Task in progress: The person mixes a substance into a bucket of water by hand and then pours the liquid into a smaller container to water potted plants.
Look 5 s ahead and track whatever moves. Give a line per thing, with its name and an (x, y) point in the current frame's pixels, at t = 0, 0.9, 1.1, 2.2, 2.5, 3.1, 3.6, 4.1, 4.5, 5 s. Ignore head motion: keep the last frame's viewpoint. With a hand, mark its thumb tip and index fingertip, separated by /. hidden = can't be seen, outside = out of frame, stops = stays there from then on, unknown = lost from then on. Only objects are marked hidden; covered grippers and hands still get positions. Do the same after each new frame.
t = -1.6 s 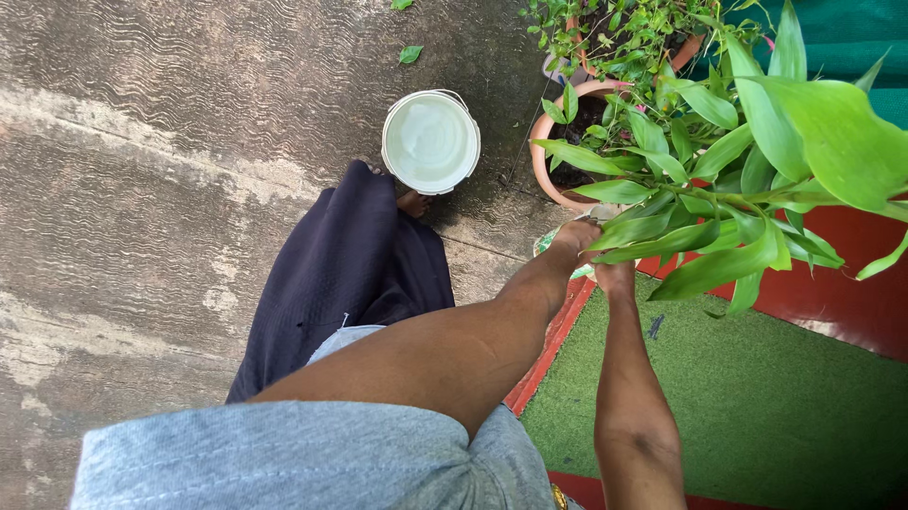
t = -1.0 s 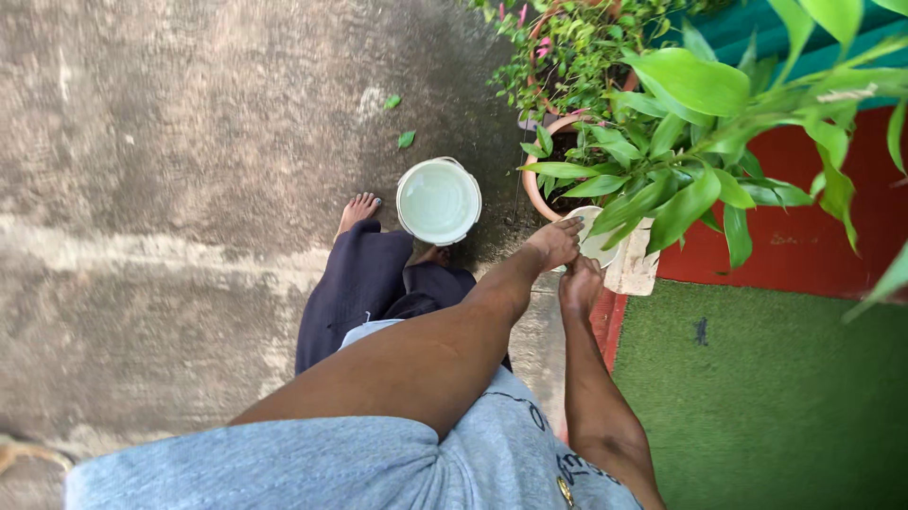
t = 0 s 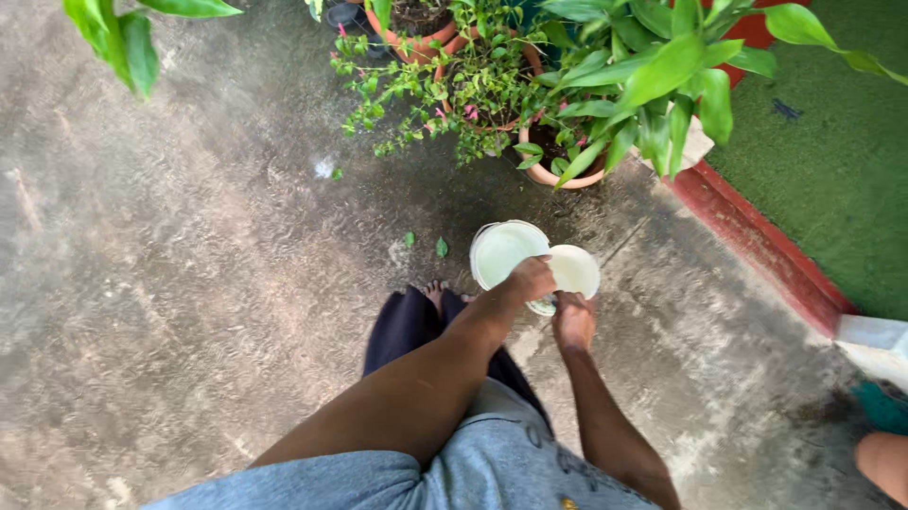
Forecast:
small white tub with green label: (567, 276) (519, 261) (515, 259) (518, 260) (530, 254) (517, 214) (477, 158) (476, 119) (489, 84) (484, 57)
left hand: (541, 289)/(538, 292) (506, 274)/(504, 275) (503, 269)/(502, 270) (504, 278)/(503, 279) (512, 278)/(511, 279) (501, 241)/(498, 246) (459, 187)/(457, 191) (460, 148)/(459, 153) (473, 108)/(474, 109) (470, 49)/(473, 49)
right hand: (560, 304)/(557, 298) (520, 281)/(515, 277) (519, 273)/(514, 270) (516, 276)/(518, 279) (528, 277)/(525, 274) (520, 248)/(515, 243) (474, 191)/(471, 187) (476, 157)/(473, 150) (492, 117)/(488, 106) (488, 70)/(484, 59)

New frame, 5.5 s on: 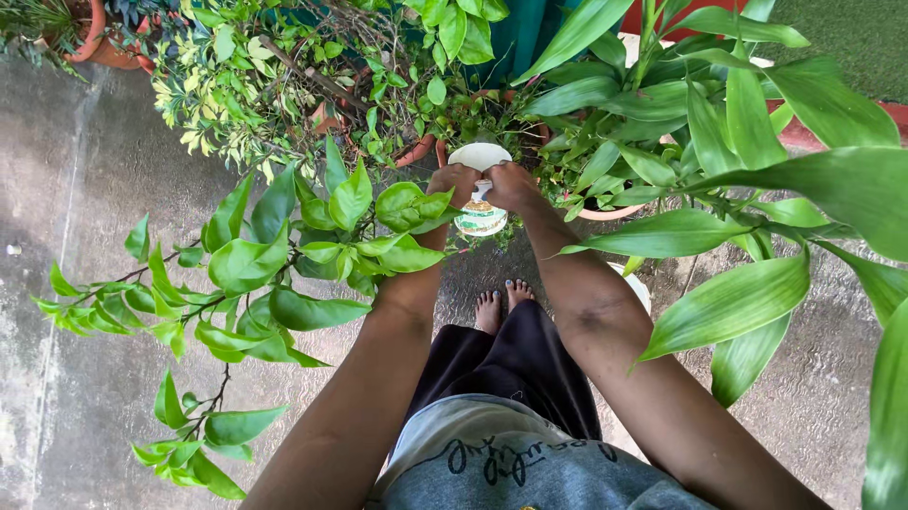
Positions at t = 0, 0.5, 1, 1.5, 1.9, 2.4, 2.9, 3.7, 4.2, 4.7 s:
small white tub with green label: (480, 184) (485, 176) (481, 181) (476, 186) (477, 176) (488, 194) (518, 265) (601, 350) (625, 336) (605, 304)
left hand: (475, 170)/(479, 168) (481, 176)/(486, 162) (472, 173)/(472, 168) (465, 169)/(465, 161) (466, 169)/(466, 160) (476, 215)/(476, 205) (502, 284)/(503, 283) (579, 368)/(579, 368) (608, 357)/(608, 356) (593, 318)/(594, 318)
right hand: (492, 194)/(481, 180) (499, 200)/(494, 185) (493, 190)/(489, 176) (480, 182)/(480, 167) (487, 184)/(483, 168) (501, 228)/(494, 219) (527, 301)/(520, 292) (603, 388)/(600, 380) (628, 367)/(627, 363) (607, 325)/(607, 323)

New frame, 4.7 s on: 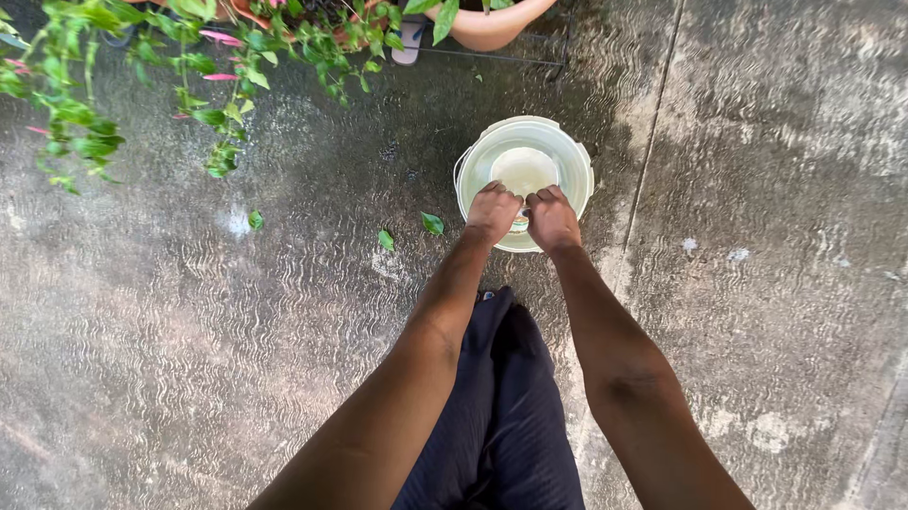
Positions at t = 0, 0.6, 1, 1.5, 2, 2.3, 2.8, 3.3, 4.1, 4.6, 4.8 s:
white bucket with wire handle: (525, 181) (525, 181) (525, 181) (525, 181) (525, 181) (515, 186) (484, 221) (306, 420) outside outside outside
small white tub with green label: (524, 180) (519, 189) (521, 183) (526, 186) (530, 196) (527, 194) (583, 157) (563, 207) (61, 414) outside outside
left hand: (510, 207)/(512, 207) (511, 200)/(514, 199) (513, 209)/(515, 212) (455, 218)/(445, 213) (466, 216)/(487, 213) (464, 238)/(477, 242) (477, 210)/(490, 221) (331, 354)/(353, 356) (47, 453)/(82, 438) outside outside
right hand: (530, 211)/(530, 207) (526, 210)/(527, 194) (540, 206)/(534, 205) (543, 220)/(533, 214) (555, 226)/(539, 221) (549, 231)/(534, 223) (620, 222)/(599, 209) (656, 291)/(609, 271) (119, 492)/(104, 476) outside outside

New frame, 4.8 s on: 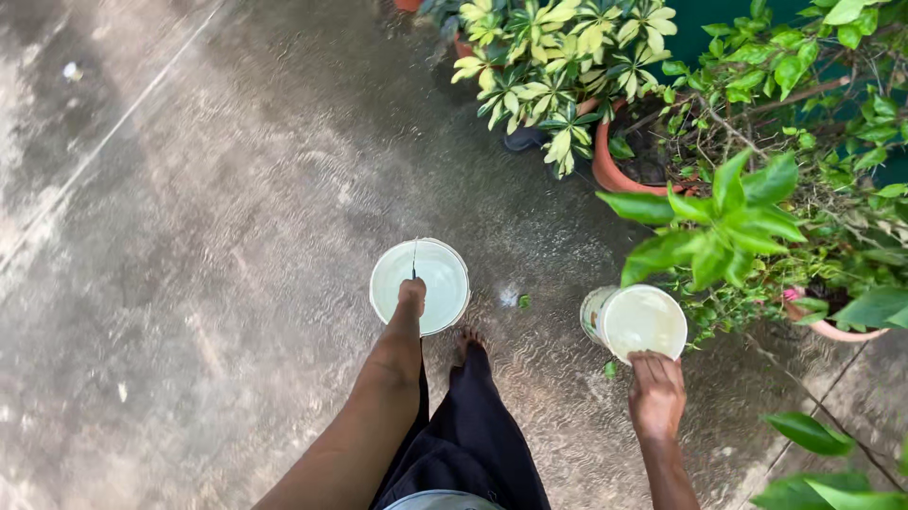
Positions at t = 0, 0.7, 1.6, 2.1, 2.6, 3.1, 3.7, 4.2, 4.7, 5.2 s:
white bucket with wire handle: (420, 286) (430, 213) stops
small white tub with green label: (636, 323) (577, 233) outside outside outside outside outside outside outside outside
left hand: (419, 275)/(421, 283) (430, 213)/(427, 216) (653, 89)/outside outside outside outside outside outside outside outside/(907, 49)
right hand: (643, 372)/(633, 357) (568, 269)/(564, 256) (711, 81)/(698, 44) outside outside outside outside outside outside outside

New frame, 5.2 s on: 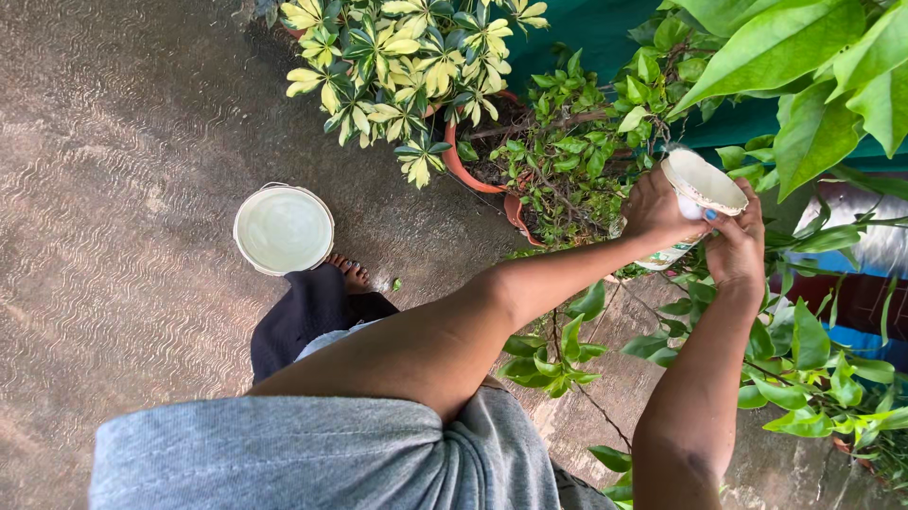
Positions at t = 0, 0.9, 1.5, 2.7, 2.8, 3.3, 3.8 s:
small white tub with green label: (687, 203) (688, 201) (693, 193) (692, 196) (694, 196) (694, 184) (671, 196)
left hand: (713, 229)/(663, 163) (723, 213)/(657, 169) (719, 218)/(663, 155) (732, 197)/(654, 165) (735, 196)/(656, 165) (730, 202)/(658, 151) (707, 197)/(638, 166)
right hand: (710, 214)/(737, 177) (721, 199)/(733, 168) (714, 205)/(738, 166) (726, 182)/(727, 161) (728, 182)/(728, 161) (725, 192)/(738, 156) (704, 183)/(705, 161)

